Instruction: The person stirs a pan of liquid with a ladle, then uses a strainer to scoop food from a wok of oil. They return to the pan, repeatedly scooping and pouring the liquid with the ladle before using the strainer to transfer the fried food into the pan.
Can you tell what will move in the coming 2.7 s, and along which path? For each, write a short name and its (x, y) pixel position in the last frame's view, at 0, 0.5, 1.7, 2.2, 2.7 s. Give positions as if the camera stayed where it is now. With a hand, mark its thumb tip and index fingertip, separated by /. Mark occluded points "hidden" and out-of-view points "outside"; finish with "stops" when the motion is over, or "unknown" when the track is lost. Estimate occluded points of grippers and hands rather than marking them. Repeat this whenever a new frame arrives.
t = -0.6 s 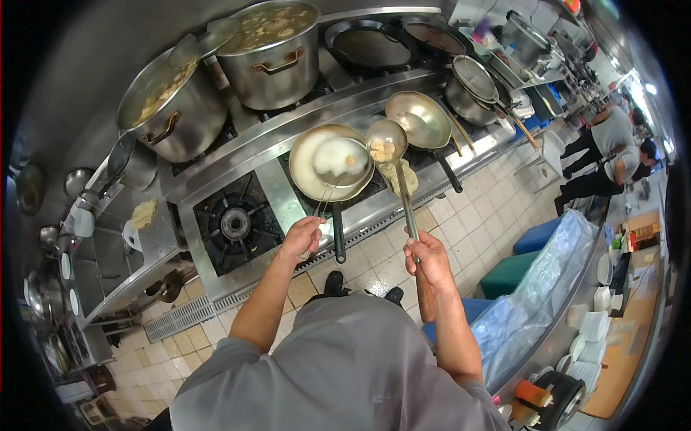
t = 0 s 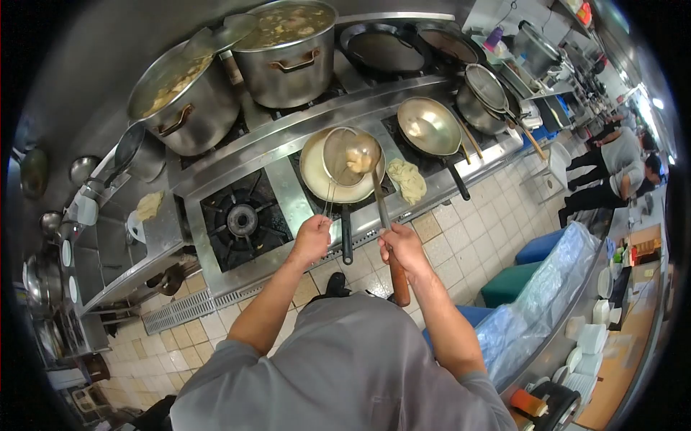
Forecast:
long metal ladle with wooden handle: (380, 200) (424, 217) (538, 338) outside outside
left hand: (329, 222)/(333, 225) (357, 223)/(366, 226) (382, 240)/(375, 238) (406, 279)/(394, 278) (446, 321)/(441, 313)
right hand: (385, 232)/(381, 233) (445, 248)/(427, 243) (529, 374)/(524, 363) outside outside

